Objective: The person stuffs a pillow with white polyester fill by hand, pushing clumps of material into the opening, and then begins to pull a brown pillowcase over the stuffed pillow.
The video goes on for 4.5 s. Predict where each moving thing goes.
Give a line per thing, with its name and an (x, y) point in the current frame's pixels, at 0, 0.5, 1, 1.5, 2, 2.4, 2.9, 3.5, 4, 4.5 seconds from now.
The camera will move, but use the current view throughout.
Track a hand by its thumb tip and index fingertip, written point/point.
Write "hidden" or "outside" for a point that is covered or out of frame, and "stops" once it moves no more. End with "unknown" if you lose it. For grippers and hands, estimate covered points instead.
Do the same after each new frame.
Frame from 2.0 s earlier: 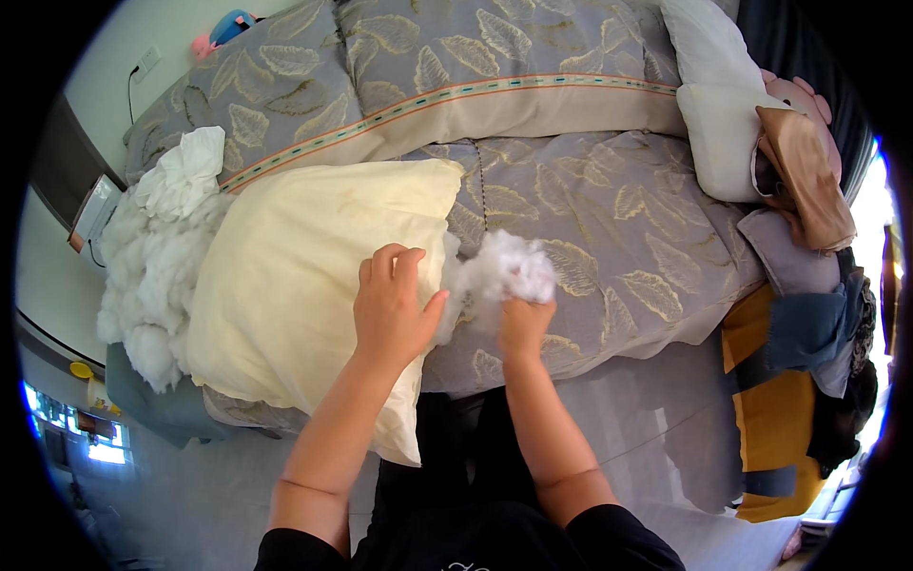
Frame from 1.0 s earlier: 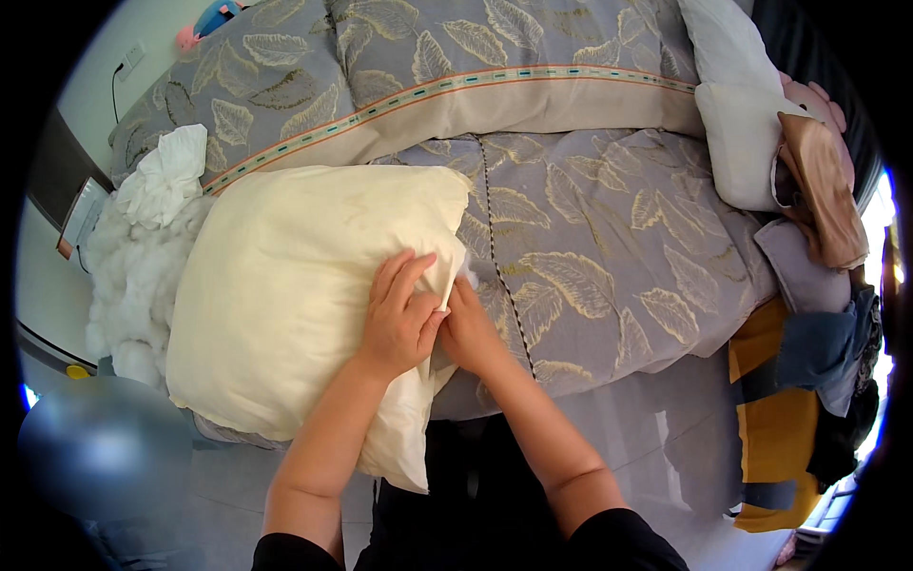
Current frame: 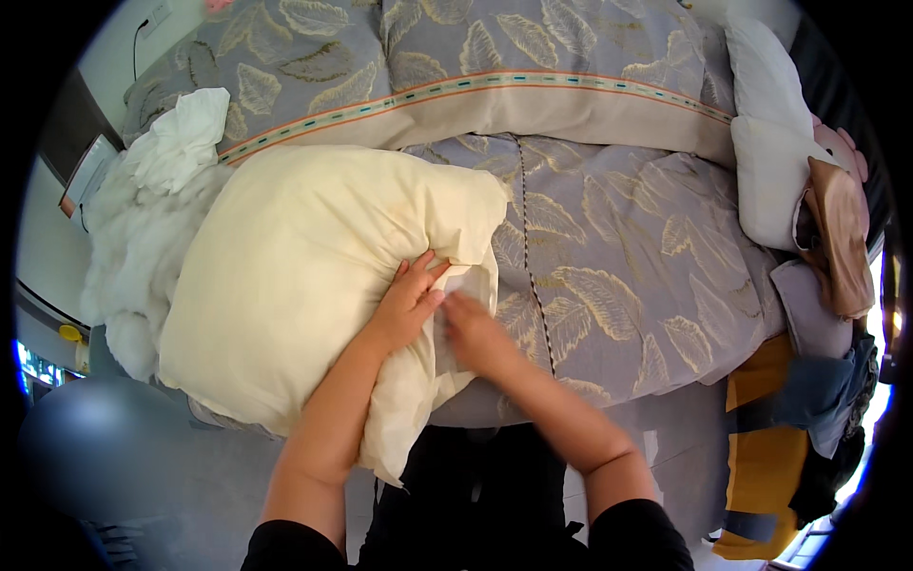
cream pillow insert: (321, 288) (320, 304) (319, 297) (320, 301) (314, 318) (325, 314) (304, 330) (235, 407) (382, 357) (405, 385)
clump of white polyester fill: (451, 314) (484, 325) (484, 315) (485, 308) (478, 333) (471, 360) (460, 402) hidden hidden hidden
left hand: (438, 294)/(429, 299) (451, 344)/(452, 322) (461, 345)/(461, 321) (455, 353)/(449, 346) (453, 384)/(450, 387) (465, 401)/(459, 394) (420, 373)/(419, 375) unknown
right hand: (449, 324)/(442, 298) (478, 363)/(482, 334) (475, 333)/(467, 313) (492, 322)/(502, 302) (419, 370)/(411, 348) (481, 372)/(479, 383) (457, 377)/(465, 400) (228, 287)/(286, 257) (329, 279)/(325, 238) (418, 434)/(363, 455)

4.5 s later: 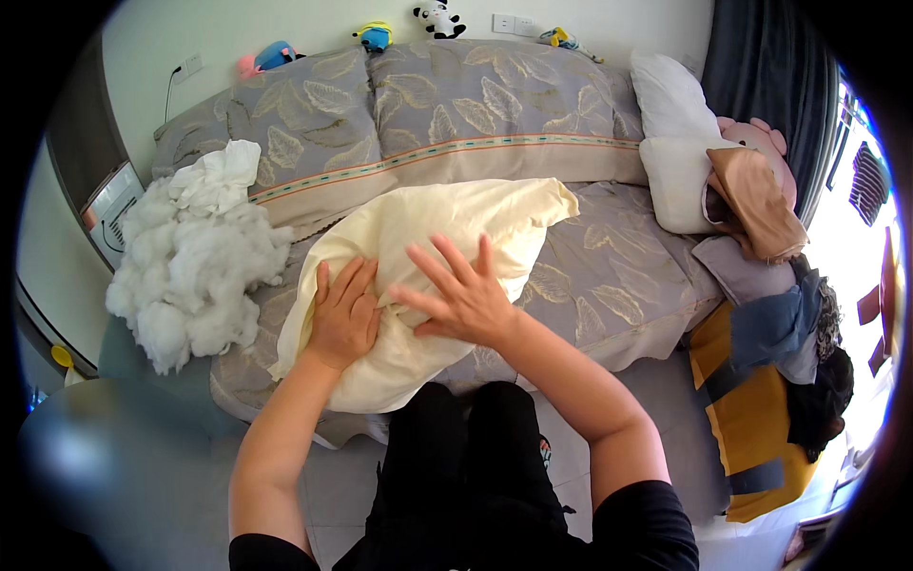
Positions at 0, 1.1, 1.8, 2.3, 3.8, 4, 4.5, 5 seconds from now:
cream pillow insert: (414, 278) (576, 279) (645, 246) (649, 275) (510, 333) (502, 319) (520, 315) (349, 217)
brown pillowcase: (760, 211) (760, 211) (760, 211) (760, 211) (618, 226) (623, 190) (645, 270) (592, 285)
left hand: (379, 303)/(372, 299) (574, 253)/(596, 212) (650, 183)/(632, 189) (675, 309)/(676, 304) (472, 408)/(463, 409) (439, 353)/(431, 356) (472, 360)/(463, 366) (275, 105)/(271, 120)
right hand: (421, 312)/(399, 272) (611, 276)/(616, 245) (677, 285)/(694, 265) (756, 278)/(759, 278) (614, 229)/(605, 229) (600, 182)/(604, 179) (627, 302)/(615, 305) (511, 346)/(502, 373)

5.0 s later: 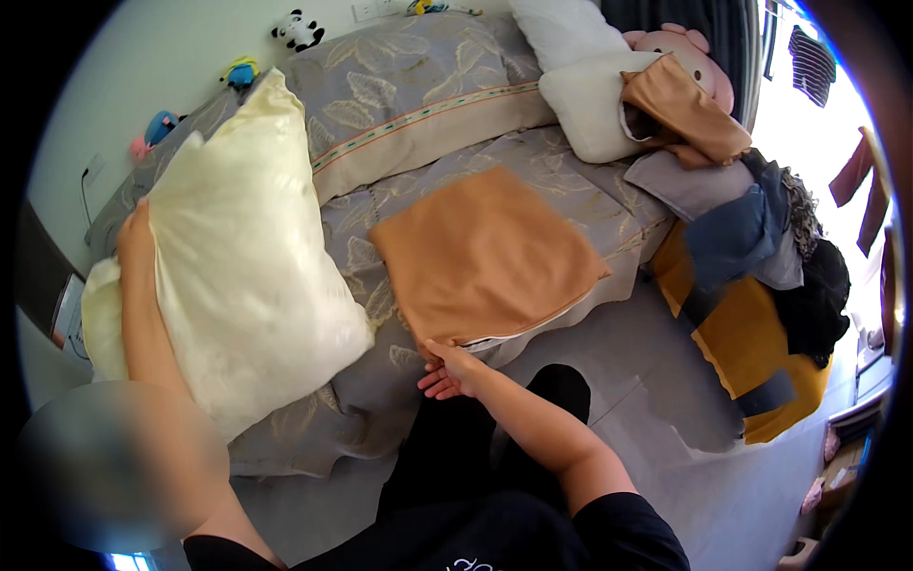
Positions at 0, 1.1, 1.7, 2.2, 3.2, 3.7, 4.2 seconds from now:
cream pillow insert: (235, 271) (457, 225) (479, 234) (485, 239) (475, 241) (473, 271) (473, 294)
brown pillowcase: (485, 257) (501, 175) stops
left hand: (137, 203)/(143, 213) (519, 259)/(510, 269) (502, 318)/(503, 268) (474, 306)/(477, 290) (508, 360)/(512, 284) (493, 329)/(494, 314) (482, 372)/(487, 372)
right hand: (427, 344)/(429, 372) (555, 255)/(578, 233) (538, 322)/(534, 306) (521, 350)/(516, 338) (497, 312)/(499, 302) (502, 371)/(498, 355) (515, 425)/(509, 376)

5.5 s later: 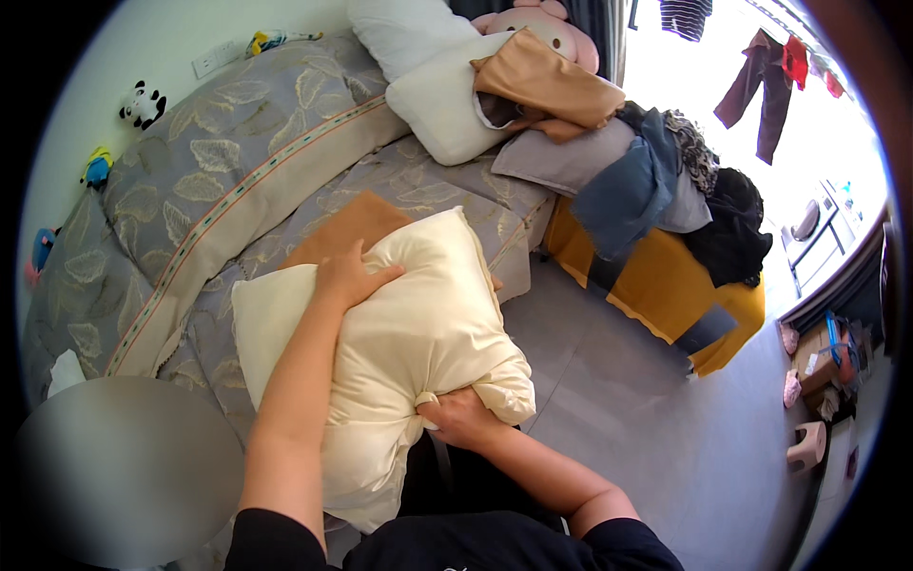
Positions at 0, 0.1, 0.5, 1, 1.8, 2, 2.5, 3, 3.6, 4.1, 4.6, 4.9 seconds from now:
cream pillow insert: (392, 350) (391, 352) (337, 396) (345, 451) (354, 431) (355, 426) (354, 440) (359, 444) (345, 449) (345, 442) (338, 435) (335, 431)
brown pillowcase: (357, 228) (357, 228) (357, 228) (357, 228) (357, 228) (357, 228) (357, 228) (357, 228) (338, 279) (324, 280) (313, 276) (355, 271)
left hand: (398, 272)/(357, 232) (403, 283)/(365, 235) (342, 383)/(289, 297) (423, 493)/(390, 384) (392, 453)/(382, 407) (388, 451)/(392, 410) (379, 467)/(399, 440) (361, 475)/(352, 453) (344, 514)/(325, 500) (347, 499)/(336, 482) (333, 440)/(319, 408) (333, 418)/(322, 389)
right hand: (428, 414)/(429, 408) (424, 411)/(422, 403) (365, 465)/(334, 448) (381, 488)/(356, 472) (414, 476)/(392, 466) (413, 473)/(385, 459) (426, 453)/(393, 426) (452, 380)/(435, 349) (381, 196)/(385, 192) (351, 264)/(356, 260) (365, 281)/(367, 272) (422, 330)/(424, 315)

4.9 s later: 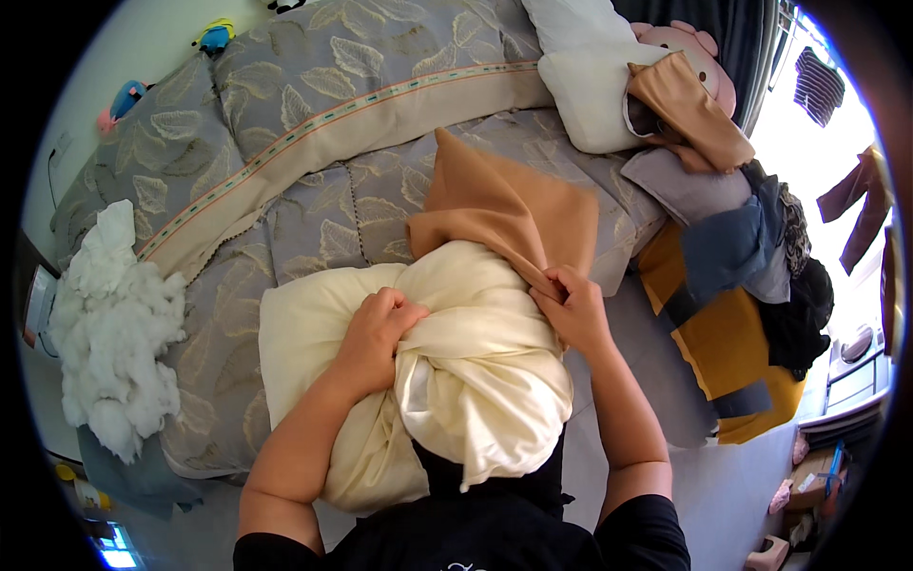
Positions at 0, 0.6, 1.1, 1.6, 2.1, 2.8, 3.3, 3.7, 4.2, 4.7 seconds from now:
cream pillow insert: (421, 364) (345, 423) (270, 466) (254, 453) (292, 276) (377, 269) (411, 247) (419, 244) (437, 237) (438, 250)
brown pillowcase: (506, 214) (480, 276) (326, 316) (371, 266) (452, 284) stops
clump of white polyester fill: hidden hidden hidden hidden hidden hidden hidden hidden (447, 332) (475, 366)
left hand: (424, 350)/(425, 317) (298, 456)/(284, 434) (225, 491)/(212, 476) (215, 484)/(201, 473) (256, 314)/(247, 282) (260, 248)/(254, 232) (322, 234)/(318, 219) (312, 252)/(313, 249) (319, 289)/(325, 301) (329, 327)/(323, 332)
right hand: (539, 294)/(545, 281) (495, 392)/(488, 354) (434, 248)/(444, 238) (464, 264)/(490, 218) (470, 312)/(497, 281) (467, 337)/(471, 321) (436, 359)/(450, 328) (448, 345)/(459, 324) (552, 285)/(546, 284) (594, 315)/(617, 302)

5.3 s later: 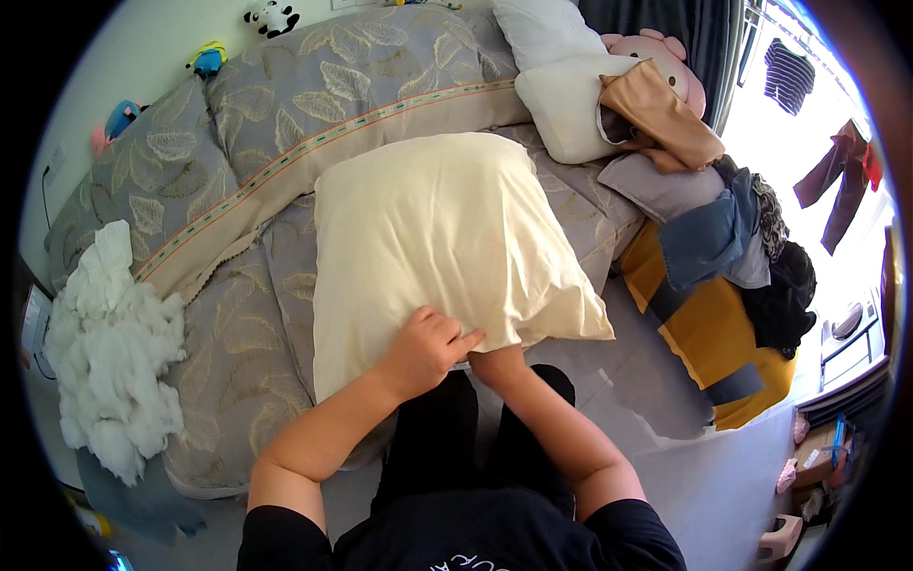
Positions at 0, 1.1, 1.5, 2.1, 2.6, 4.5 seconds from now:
cream pillow insert: (439, 257) (453, 254) (459, 271) (450, 412) (453, 393) (455, 390)
left hand: (454, 343)/(477, 331) (497, 217)/(475, 135) (496, 233)/(471, 182) (522, 418)/(493, 361) (487, 352)/(458, 321) (459, 347)/(427, 253)
right hand: (469, 341)/(464, 321) (465, 336)/(461, 339) (464, 354)/(464, 341) (462, 491)/(445, 471) (581, 389)/(580, 360) (510, 367)/(534, 319)

